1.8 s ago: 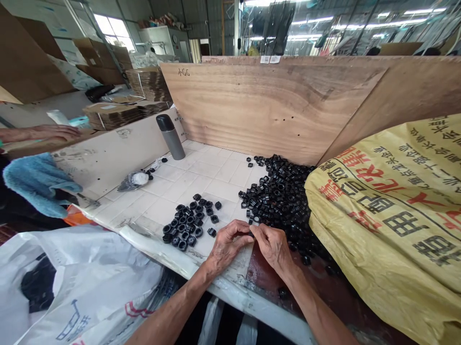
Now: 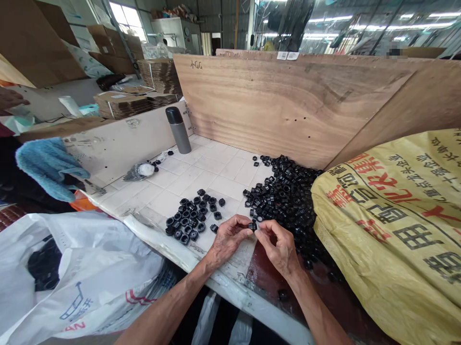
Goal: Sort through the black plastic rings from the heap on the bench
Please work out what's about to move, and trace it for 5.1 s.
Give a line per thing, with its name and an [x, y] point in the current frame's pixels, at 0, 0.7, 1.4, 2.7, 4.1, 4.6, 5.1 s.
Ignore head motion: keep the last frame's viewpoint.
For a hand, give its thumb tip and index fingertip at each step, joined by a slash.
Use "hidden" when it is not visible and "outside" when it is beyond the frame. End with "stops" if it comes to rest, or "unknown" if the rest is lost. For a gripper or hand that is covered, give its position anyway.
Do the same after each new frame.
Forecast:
black plastic ring: [253, 226] [256, 236] [215, 238] hidden hidden hidden hidden
black plastic ring: hidden hidden hidden [250, 227] [258, 232] stops
left hand: [254, 231]/[251, 226] [254, 241]/[255, 236] [214, 243]/[218, 238] [249, 231]/[255, 225] [261, 241]/[261, 231] [265, 242]/[264, 236] [264, 246]/[262, 235]
right hand: [260, 231]/[259, 234] [259, 230]/[257, 234] [277, 287]/[277, 285] [265, 242]/[263, 241] [263, 239]/[262, 234] [263, 241]/[260, 236] [263, 239]/[258, 232]

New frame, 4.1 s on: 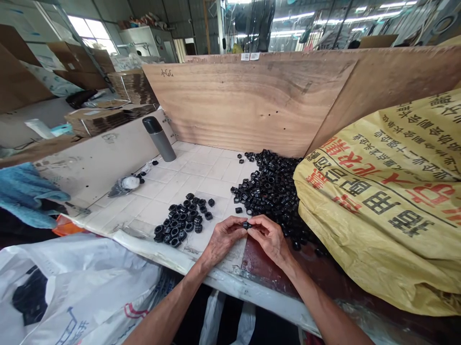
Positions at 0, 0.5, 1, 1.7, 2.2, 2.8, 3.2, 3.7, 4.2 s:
black plastic ring: [245, 224] [246, 227] [246, 227] [245, 223] [223, 237] [207, 230] stops
black plastic ring: [249, 225] [249, 228] [248, 228] [247, 223] [223, 238] hidden hidden hidden hidden
black plastic ring: [238, 210] [238, 210] [238, 210] [238, 210] [238, 210] [243, 224] [241, 227] stops
left hand: [248, 232]/[248, 222] [250, 231]/[250, 226] [249, 235]/[249, 226] [248, 228]/[248, 221] [225, 239]/[228, 235] [243, 222]/[245, 222] [241, 232]/[244, 222] [242, 235]/[249, 224] [245, 233]/[243, 223]
right hand: [251, 230]/[249, 226] [251, 231]/[248, 228] [250, 230]/[246, 224] [250, 227]/[255, 239] [262, 223]/[267, 233] [261, 230]/[255, 219] [259, 229]/[253, 231] [251, 232]/[250, 226] [252, 231]/[247, 227]

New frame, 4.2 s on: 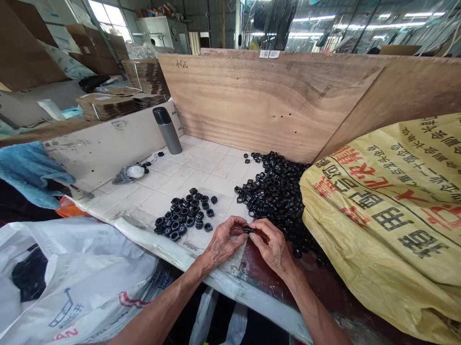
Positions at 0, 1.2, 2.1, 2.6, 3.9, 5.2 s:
left hand: [246, 235]/[246, 225] [249, 231]/[249, 228] [246, 231]/[249, 226] [246, 232]/[249, 226] [246, 234]/[248, 232] [259, 205]/[258, 197]
right hand: [254, 233]/[249, 229] [254, 231]/[250, 229] [252, 231]/[253, 236] [253, 231]/[254, 238] [253, 232]/[251, 232] [286, 214]/[284, 214]

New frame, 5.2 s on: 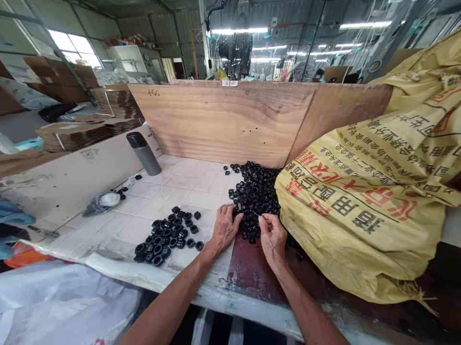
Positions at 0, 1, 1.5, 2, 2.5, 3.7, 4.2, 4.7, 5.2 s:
black plastic ring: hidden [249, 250] [244, 254] [245, 255] [244, 254] [243, 257] stops
left hand: [240, 213]/[239, 206] [239, 258]/[242, 258] [236, 261]/[237, 249] [237, 263]/[240, 247] [239, 261]/[240, 250] [240, 264]/[241, 254] [238, 257]/[236, 251] [238, 259]/[238, 252] [238, 261]/[238, 254]
right hand: [262, 217]/[262, 217] [252, 253]/[248, 245] [247, 259]/[244, 253] [247, 259]/[246, 246] [247, 259]/[250, 258] [246, 258]/[243, 261] [243, 264]/[246, 271] [246, 257]/[245, 261] [245, 260]/[247, 268]

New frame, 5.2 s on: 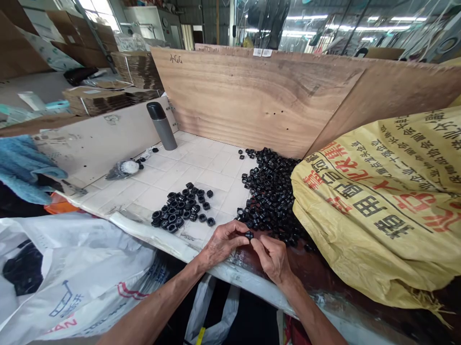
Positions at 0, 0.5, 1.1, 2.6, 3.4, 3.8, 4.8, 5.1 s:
black plastic ring: [249, 235] [251, 238] [250, 239] [184, 229] stops
black plastic ring: hidden hidden hidden [258, 236] [243, 224] stops
left hand: [249, 241]/[249, 234] [251, 242]/[252, 235] [249, 245]/[252, 240] [237, 229]/[239, 223] stops
right hand: [255, 241]/[255, 249] [258, 239]/[254, 243] [253, 241]/[253, 243] [259, 237]/[258, 236] [246, 228]/[244, 224] [247, 228]/[244, 226] [246, 231]/[243, 222] [246, 230]/[246, 237]

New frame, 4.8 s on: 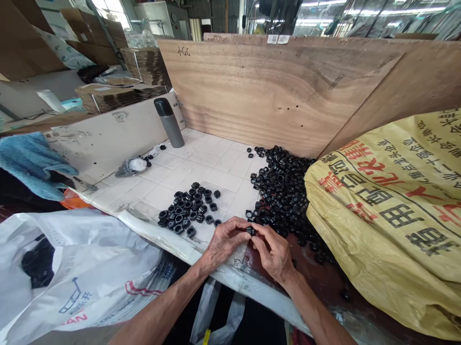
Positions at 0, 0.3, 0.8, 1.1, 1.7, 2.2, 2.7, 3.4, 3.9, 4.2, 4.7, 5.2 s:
black plastic ring: [250, 230] [250, 231] [250, 231] [252, 237] [248, 240] [245, 239] [198, 235] stops
black plastic ring: [253, 232] [253, 231] [253, 232] [254, 237] [250, 241] [248, 240] hidden hidden hidden hidden hidden hidden
black plastic ring: hidden hidden hidden hidden hidden hidden hidden [257, 225] [263, 231] [253, 235] stops
left hand: [250, 235]/[251, 228] [250, 235]/[251, 228] [250, 236]/[251, 230] [250, 240]/[255, 234] [248, 245]/[248, 240] [245, 246]/[245, 241] [234, 238]/[238, 234] [242, 241]/[246, 230] [243, 241]/[246, 230] [247, 241]/[249, 231] [250, 243]/[250, 233] [249, 242]/[252, 234]
right hand: [256, 237]/[252, 227] [256, 236]/[255, 244] [257, 237]/[254, 233] [256, 231]/[254, 241] [254, 243]/[250, 242] [249, 244]/[248, 241] [273, 230]/[277, 237] [258, 237]/[254, 233] [262, 235]/[258, 228] [256, 239]/[253, 232] stops

